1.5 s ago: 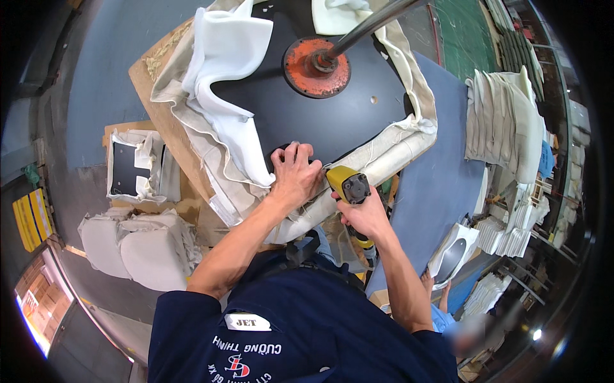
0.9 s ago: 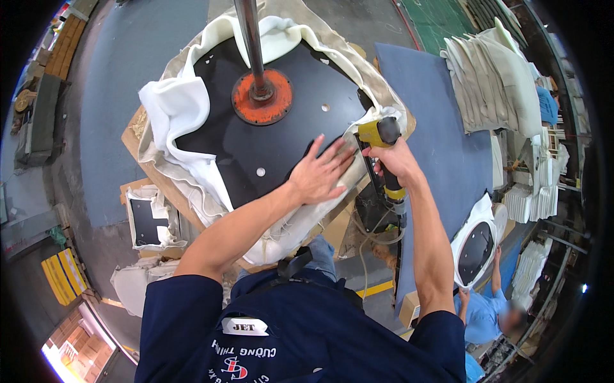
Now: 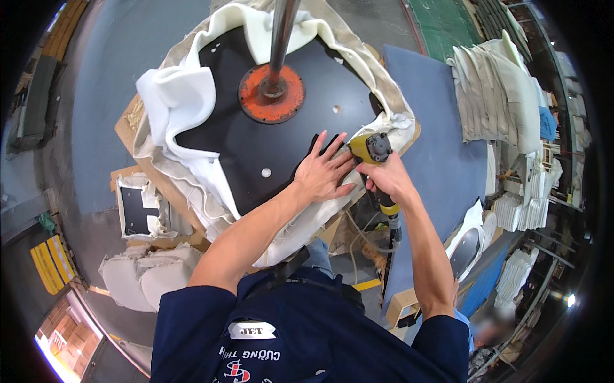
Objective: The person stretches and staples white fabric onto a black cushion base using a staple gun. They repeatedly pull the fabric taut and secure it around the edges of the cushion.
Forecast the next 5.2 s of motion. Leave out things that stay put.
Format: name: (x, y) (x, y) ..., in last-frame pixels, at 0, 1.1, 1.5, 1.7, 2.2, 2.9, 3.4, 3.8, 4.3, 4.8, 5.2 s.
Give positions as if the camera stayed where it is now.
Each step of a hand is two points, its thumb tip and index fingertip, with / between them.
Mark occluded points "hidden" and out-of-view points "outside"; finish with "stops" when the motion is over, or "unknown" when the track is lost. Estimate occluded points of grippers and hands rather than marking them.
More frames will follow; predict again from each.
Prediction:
yellow and black staple gun: (374, 156) (362, 161) (360, 170) (360, 167) (365, 174) (343, 181) (340, 186) (334, 193) (325, 195) (381, 229) (400, 226)
black cushion base with white fabric cover: (273, 129) (272, 129) (272, 129) (271, 129) (269, 130) (271, 130) (270, 131) (270, 132) (272, 129) (301, 121) (311, 123)
left hand: (352, 187)/(353, 157) (341, 198)/(345, 166) (341, 197)/(343, 167) (334, 201)/(340, 170) (330, 205)/(338, 175) (329, 205)/(330, 180) (317, 218)/(325, 188) (318, 217)/(322, 189) (313, 218)/(313, 194) (296, 198)/(306, 169) (317, 183)/(308, 153)
right hand: (363, 165)/(363, 165) (353, 174)/(353, 171) (351, 177)/(351, 173) (351, 175)/(352, 175) (352, 179)/(352, 178) (337, 190)/(338, 186) (334, 193)/(335, 189) (331, 202)/(330, 194) (315, 207)/(320, 193) (359, 229)/(375, 201) (391, 223)/(402, 227)

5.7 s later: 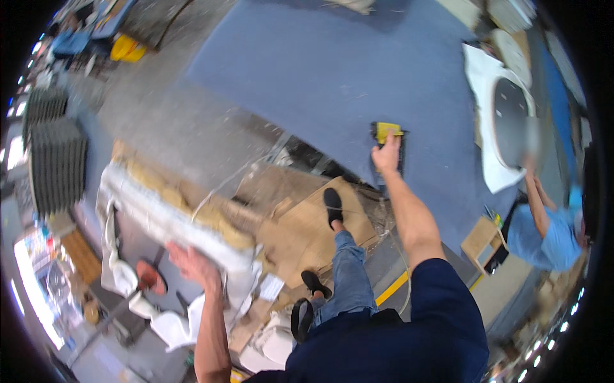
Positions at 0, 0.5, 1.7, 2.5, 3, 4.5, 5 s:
black cushion base with white fabric cover: (168, 263) (152, 292) (161, 272) (158, 274) (156, 283) (157, 286) (159, 276)
left hand: (189, 247)/(170, 243) (139, 268)/(145, 244) (237, 293)/(256, 288) (232, 300)/(244, 297) (235, 306)/(246, 293) (222, 332)/(230, 320) (224, 319)/(233, 306)
right hand: (377, 147)/(393, 128) (269, 259)/(269, 234) (239, 289)/(254, 287) (219, 276)/(235, 272) (226, 298)/(247, 294) (240, 334)/(260, 343) (250, 341)/(268, 339)

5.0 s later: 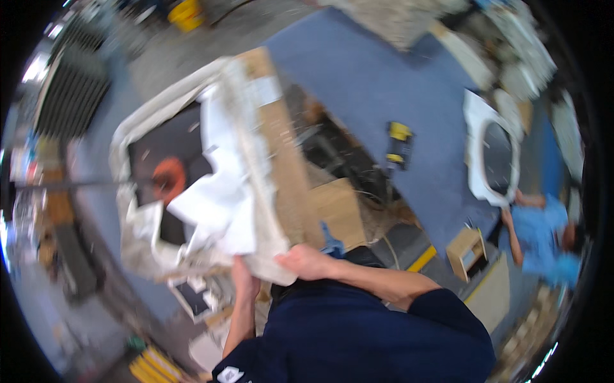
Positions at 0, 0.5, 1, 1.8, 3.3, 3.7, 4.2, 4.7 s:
black cushion base with white fabric cover: (192, 177) (188, 186) (183, 177) (188, 174) (187, 181) (182, 187) (177, 191) (183, 186)
left hand: (234, 252)/(244, 244) (241, 252)/(251, 249) (242, 254)/(254, 257) (239, 229)/(256, 220) (245, 227)/(256, 219) (257, 227)/(265, 219) (260, 237)/(266, 227) (260, 224)/(260, 211)
right hand: (275, 260)/(288, 270) (267, 231)/(273, 235) (263, 239)/(281, 247) (252, 232)/(270, 243) (257, 231)/(271, 243) (260, 237)/(283, 244) (262, 250)/(286, 253) (247, 199)/(277, 208)

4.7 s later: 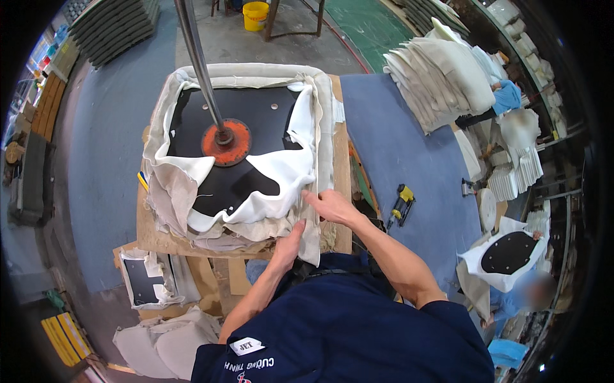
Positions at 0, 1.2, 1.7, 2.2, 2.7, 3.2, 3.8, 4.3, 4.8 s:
black cushion base with white fabric cover: (237, 156) (258, 147) (235, 162) (223, 169) (240, 147) (243, 148) (233, 163) stops
left hand: (301, 223)/(298, 213) (278, 238)/(281, 238) (237, 268)/(251, 282) (176, 232)/(170, 219) (180, 207)/(175, 200) (167, 197)/(162, 194) (195, 240)/(198, 243) (188, 253)/(196, 253) (187, 225)/(192, 229)
right hand: (307, 194)/(322, 213) (304, 247)/(304, 257) (342, 229)/(333, 232) (368, 217)/(383, 205) (231, 205)/(232, 185) (220, 259)/(220, 255) (227, 278)/(221, 273) (215, 288)/(218, 287) (193, 247)/(193, 261)

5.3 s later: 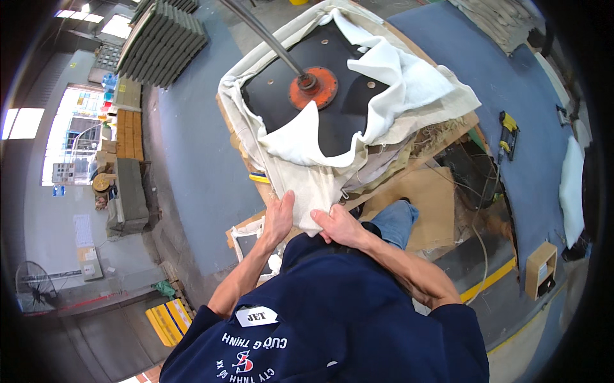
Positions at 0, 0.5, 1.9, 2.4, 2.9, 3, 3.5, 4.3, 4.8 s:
black cushion base with white fabric cover: (324, 107) (322, 110) (323, 103) (318, 104) (315, 102) (315, 102) (318, 103) (312, 97) (329, 100)
left hand: (290, 187)/(298, 197) (299, 213)/(312, 220) (282, 159)/(288, 157) (277, 172)/(282, 164) (269, 172)/(276, 162) (260, 157)/(269, 142) (251, 151)/(256, 147) (270, 188)/(281, 192) (307, 187)/(326, 188)
right hand: (313, 210)/(324, 234) (316, 207)/(312, 224) (327, 204)/(338, 229) (324, 153)/(333, 124) (326, 191)/(310, 182) (326, 192)/(309, 183) (331, 195)/(310, 182) (337, 196)/(335, 183) (334, 182)/(331, 197)

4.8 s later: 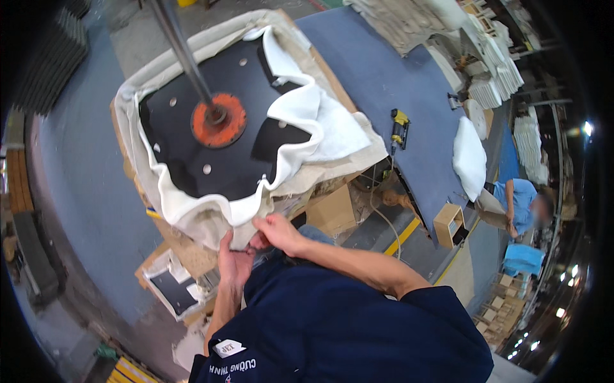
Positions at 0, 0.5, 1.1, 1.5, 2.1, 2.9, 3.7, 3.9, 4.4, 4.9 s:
left hand: (229, 230)/(245, 224) (240, 231)/(242, 230) (228, 236)/(233, 237) (215, 242)/(221, 249) (233, 210)/(245, 231) (243, 223)/(255, 245) (241, 232)/(256, 256) (241, 234)/(254, 254) (230, 224)/(246, 238) (235, 229)/(250, 254)
right hand: (254, 219)/(254, 233) (255, 208)/(251, 227) (253, 218)/(257, 239) (261, 189)/(253, 216) (257, 204)/(263, 226) (283, 179)/(276, 204) (308, 191)/(304, 212) (307, 191)/(299, 210) (305, 177)/(296, 198) (318, 186)/(324, 214)

